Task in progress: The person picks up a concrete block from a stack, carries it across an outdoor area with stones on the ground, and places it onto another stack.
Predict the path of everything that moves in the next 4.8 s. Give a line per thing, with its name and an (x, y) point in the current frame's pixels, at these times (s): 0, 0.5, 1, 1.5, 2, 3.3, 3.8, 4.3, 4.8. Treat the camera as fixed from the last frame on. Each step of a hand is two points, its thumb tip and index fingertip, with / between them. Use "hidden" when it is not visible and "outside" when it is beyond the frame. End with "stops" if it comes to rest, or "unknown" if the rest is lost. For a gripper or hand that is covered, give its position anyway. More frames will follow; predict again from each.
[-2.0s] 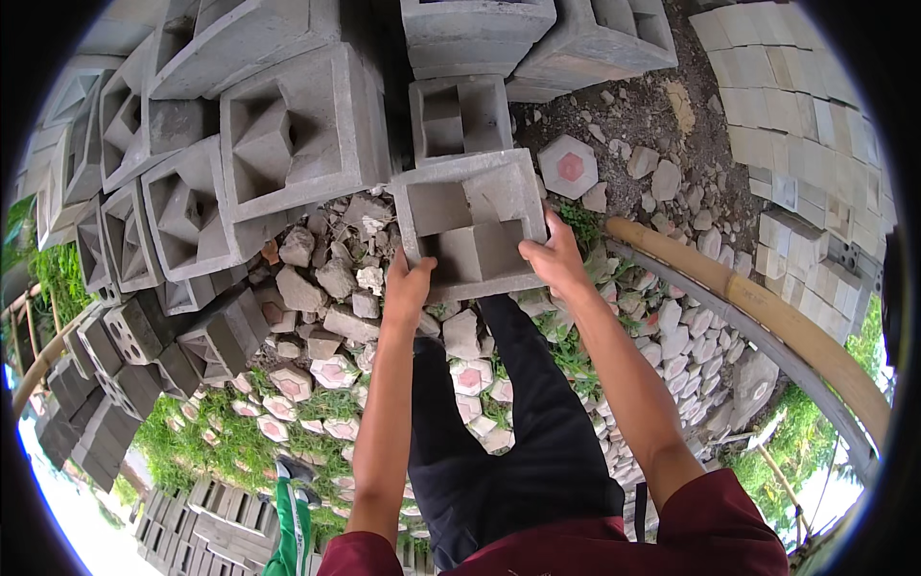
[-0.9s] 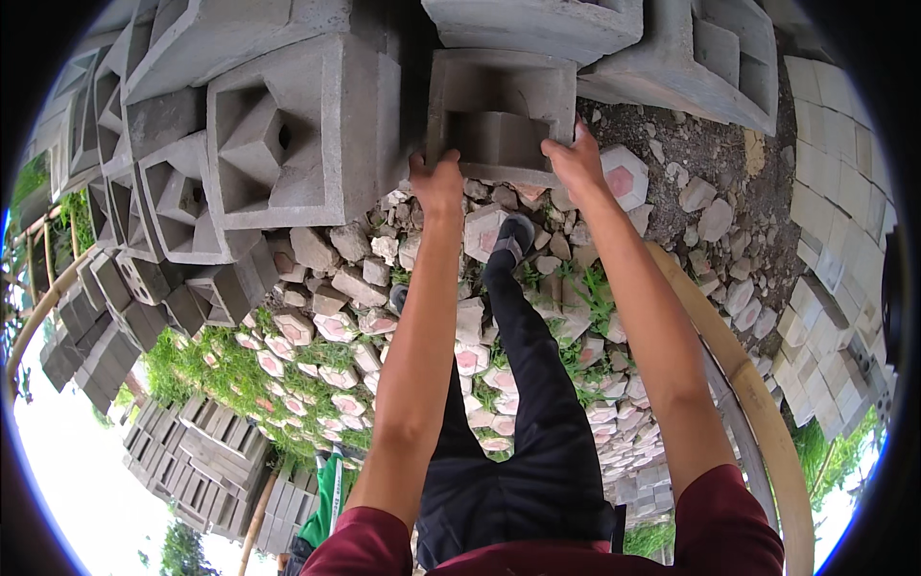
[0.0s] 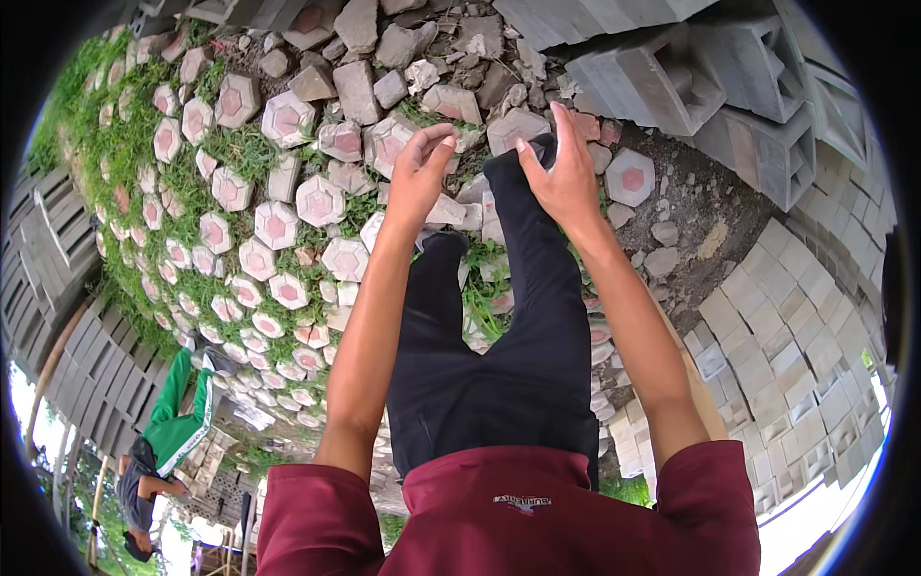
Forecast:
left hand: (448, 141)/(451, 131) (281, 364)/(283, 345) (288, 472)/(285, 458) (324, 501)/(323, 493) (349, 515)/(350, 508) (409, 526)/(410, 521) (408, 540)/(410, 536) (426, 538)/(427, 535) (445, 541)/(446, 537)
right hand: (526, 144)/(559, 106) (274, 355)/(251, 320) (265, 480)/(241, 469) (285, 497)/(276, 493) (313, 520)/(310, 519) (384, 531)/(385, 528) (387, 539)/(388, 537) (402, 538)/(402, 536) (427, 541)/(426, 539)

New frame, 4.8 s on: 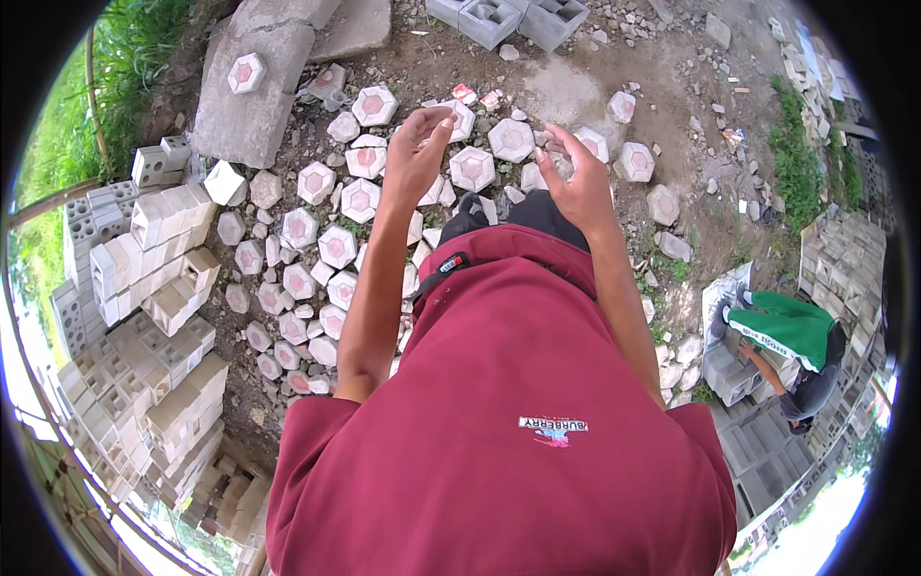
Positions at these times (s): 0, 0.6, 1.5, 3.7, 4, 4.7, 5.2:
gray square concrete block with stained insert: (489, 20) (489, 20) (489, 20) (492, 33) (502, 23) outside (472, 37)
left hand: (448, 122)/(449, 112) (448, 7)/(450, 7) outside (471, 27)/(461, 31) (467, 2)/outside outside outside/(505, 15)
right hand: (543, 156)/(553, 129) (522, 2)/outside outside (500, 41)/(511, 46) (500, 39)/(509, 47) outside (425, 63)/(435, 94)

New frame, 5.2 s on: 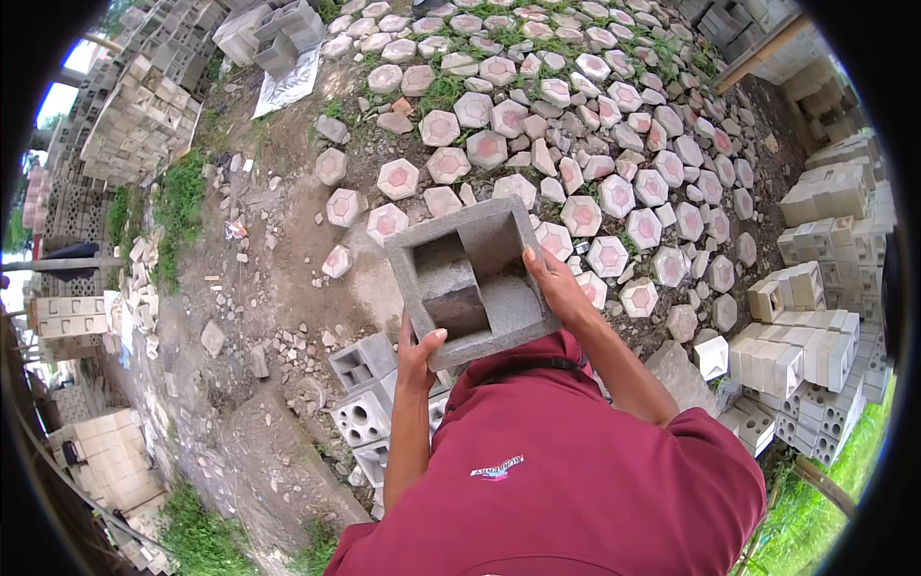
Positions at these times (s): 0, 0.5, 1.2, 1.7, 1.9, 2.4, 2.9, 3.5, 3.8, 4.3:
gray square concrete block with stained insert: (472, 282) (539, 129) outside outside outside outside outside outside outside outside
left hand: (438, 332)/(430, 302) (449, 130)/(478, 136) unknown
right hand: (530, 252)/(527, 241) (599, 122)/(599, 129) (653, 3)/(658, 23) outside outside outside outside outside outside outside

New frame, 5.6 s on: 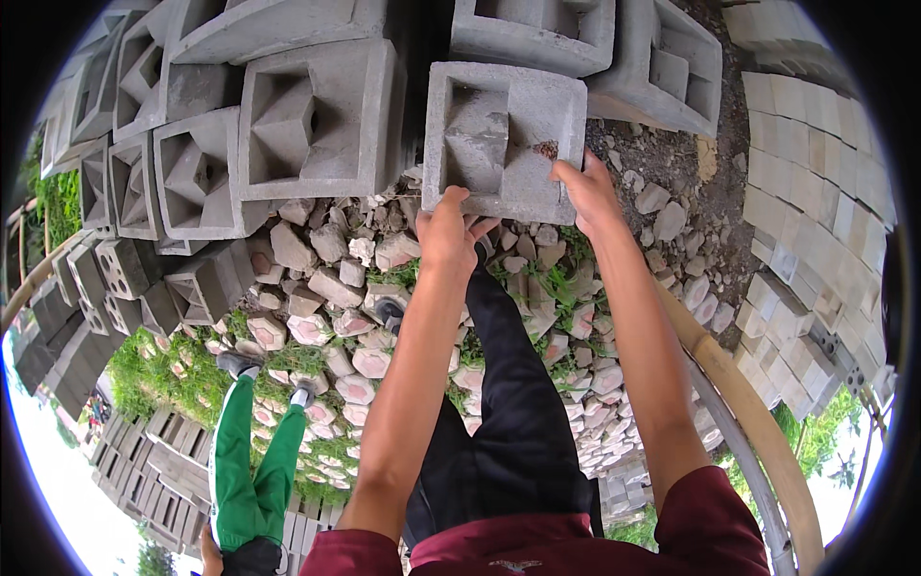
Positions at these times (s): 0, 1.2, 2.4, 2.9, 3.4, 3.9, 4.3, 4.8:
gray square concrete block with stained insert: (504, 141) (497, 135) (497, 135) (497, 135) (497, 135) (497, 135) (500, 122) (487, 116)
left hand: (465, 189)/(460, 192) (401, 288)/(400, 267) (491, 468)/(492, 453) (450, 423)/(450, 406) (398, 319)/(403, 304) (446, 187)/(449, 200) (467, 152)/(467, 151) (450, 147)/(451, 147)
right hand: (552, 168)/(551, 149) (548, 269)/(559, 250) (507, 484)/(512, 470) (498, 455)/(506, 435) (487, 367)/(502, 344) (554, 188)/(587, 174) (553, 146)/(568, 135) (539, 141)/(557, 130)

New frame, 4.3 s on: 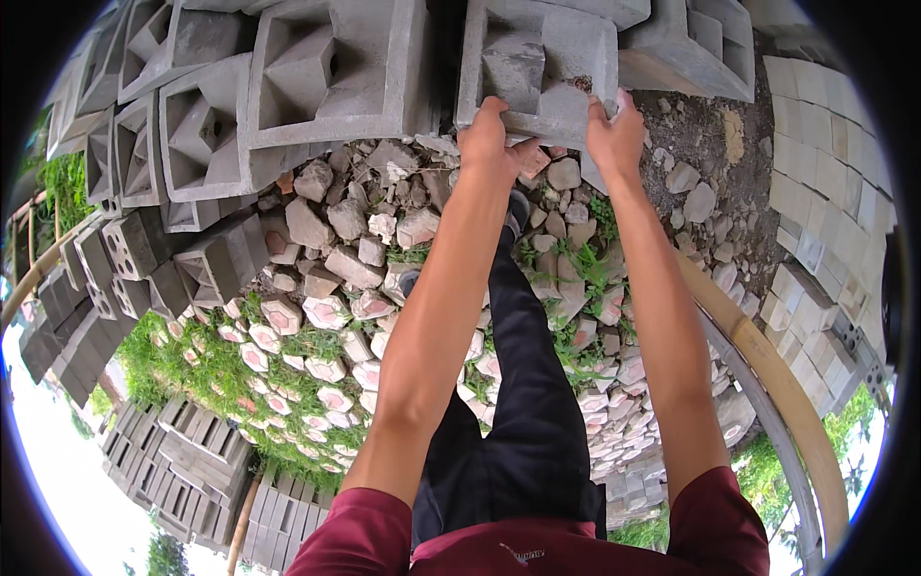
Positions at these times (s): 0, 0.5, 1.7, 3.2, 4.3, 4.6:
gray square concrete block with stained insert: (538, 69) (524, 63) (525, 51) (525, 51) hidden hidden
left hand: (503, 100)/(502, 103) (484, 95)/(484, 98) (439, 359)/(438, 333) (578, 547)/(582, 537) (646, 548)/(645, 542) (648, 543)/(647, 537)
right hand: (594, 99)/(609, 90) (581, 92)/(597, 83) (510, 419)/(525, 405) (561, 559)/(560, 554) (628, 555)/(628, 552) (628, 553)/(627, 550)

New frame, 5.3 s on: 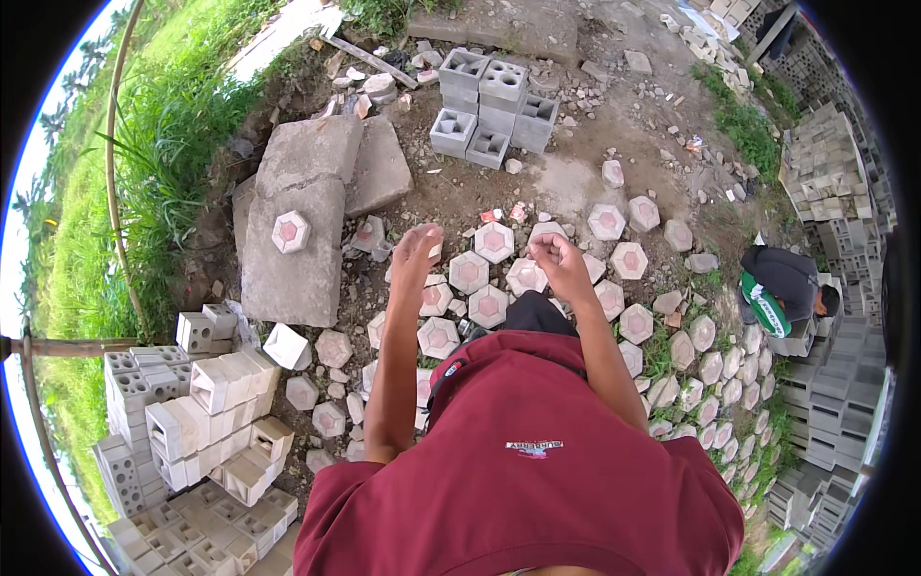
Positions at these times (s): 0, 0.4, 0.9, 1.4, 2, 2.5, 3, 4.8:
light gray square concrete block: (453, 130) (453, 130) (453, 130) (453, 130) (453, 130) (452, 137) (456, 137) (487, 85)
left hand: (433, 233)/(438, 228) (425, 150)/(430, 151) (418, 84)/(422, 90) (446, 41)/(450, 48) (446, 74)/(446, 78) (439, 137)/(426, 139) (438, 139)/(438, 138) (513, 56)/(515, 85)
right hand: (533, 246)/(533, 244) (488, 147)/(497, 143) (464, 79)/(474, 64) (477, 69)/(494, 69) (466, 70)/(476, 75) (463, 137)/(484, 141) (468, 141)/(479, 139) (452, 93)/(467, 128)

